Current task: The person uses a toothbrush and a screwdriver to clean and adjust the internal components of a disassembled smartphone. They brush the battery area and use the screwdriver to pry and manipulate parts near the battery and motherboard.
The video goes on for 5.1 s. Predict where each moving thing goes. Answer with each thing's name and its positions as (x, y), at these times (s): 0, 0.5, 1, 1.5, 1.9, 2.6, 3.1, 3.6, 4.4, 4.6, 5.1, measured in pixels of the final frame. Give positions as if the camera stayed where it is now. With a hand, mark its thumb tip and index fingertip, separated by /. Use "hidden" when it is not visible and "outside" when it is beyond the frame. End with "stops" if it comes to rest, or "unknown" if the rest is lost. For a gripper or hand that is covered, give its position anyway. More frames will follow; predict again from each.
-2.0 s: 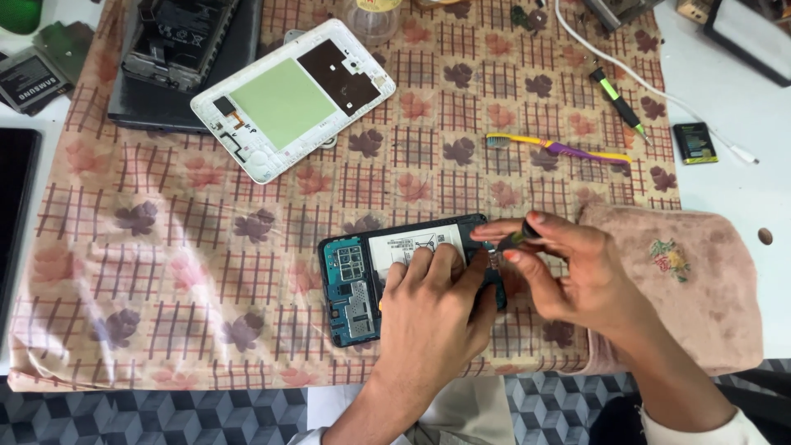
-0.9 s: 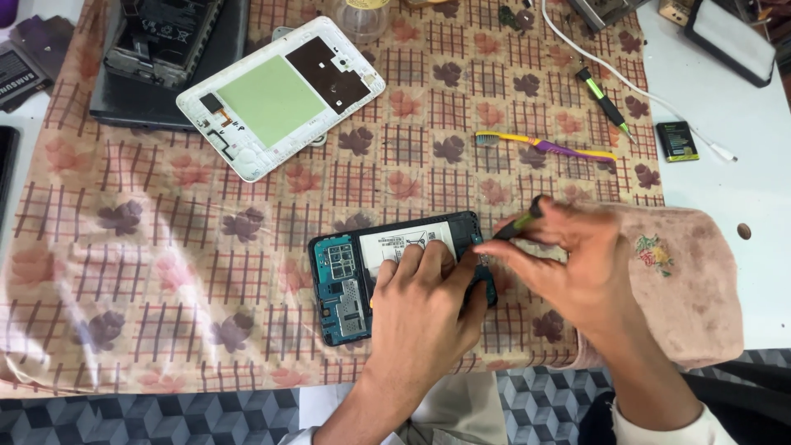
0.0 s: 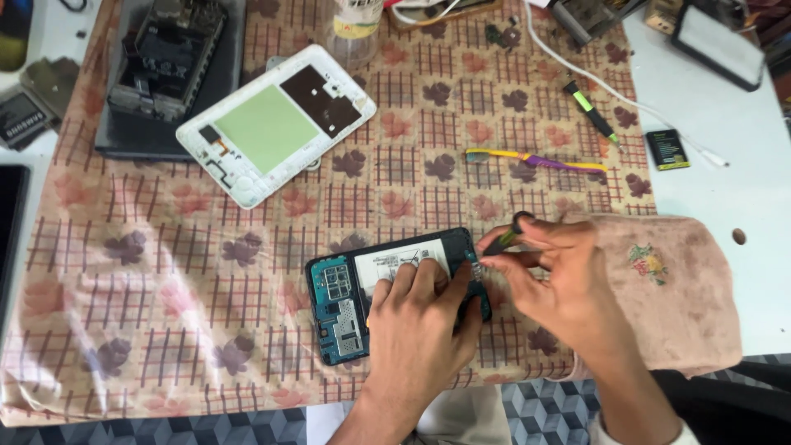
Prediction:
black and green precision screwdriver: (502, 241) (509, 257) (523, 259) (508, 258) (519, 250) (526, 125) (469, 169) (444, 179) (453, 171) (466, 172) (559, 291)
left hand: (469, 304)/(463, 269) (480, 318)/(474, 273) (477, 316)/(472, 278) (479, 311)/(473, 275) (476, 306)/(470, 272) (476, 309)/(468, 273) (478, 307)/(468, 273) (476, 307)/(466, 274) (477, 309)/(465, 278) (476, 309)/(465, 278) (486, 306)/(475, 272)
right hand: (501, 260)/(532, 230) (494, 268)/(537, 242) (490, 263)/(551, 246) (509, 272)/(541, 243) (502, 264)/(551, 242) (511, 133)/(577, 61) (481, 166)/(516, 169) (455, 189)/(490, 201) (468, 177)/(500, 190) (494, 167)/(530, 185) (592, 295)/(622, 330)

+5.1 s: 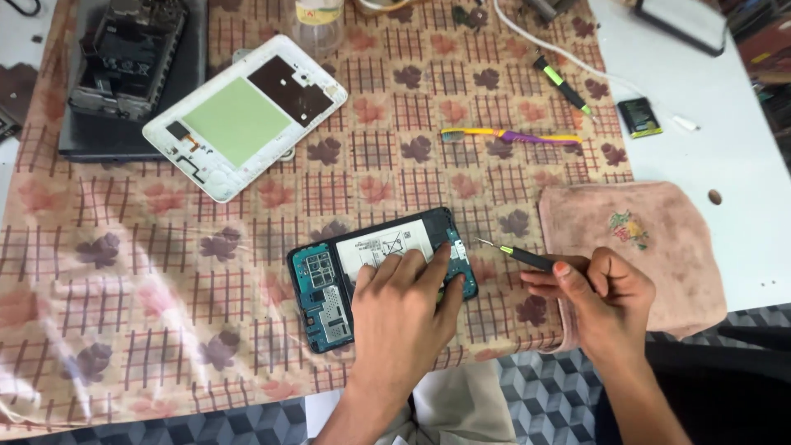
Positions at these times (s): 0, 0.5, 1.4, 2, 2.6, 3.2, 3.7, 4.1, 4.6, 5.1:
black and green precision screwdriver: (533, 260) (529, 276) (526, 277) (525, 277) (526, 275) (539, 277) (536, 232) (533, 234) (513, 242) (495, 228)
left hand: (458, 279)/(446, 246) (456, 282)/(444, 249) (456, 281)/(443, 249) (457, 284)/(445, 250) (456, 286)/(459, 255) (457, 282)/(452, 246) (457, 280)/(449, 253) stops
right hand: (565, 261)/(595, 292) (560, 281)/(589, 309) (558, 279)/(585, 309) (555, 276)/(580, 308) (555, 275)/(582, 307) (555, 284)/(564, 274) (535, 235)/(593, 206) (534, 240)/(585, 210) (512, 253)/(556, 221) (473, 247)/(496, 195)

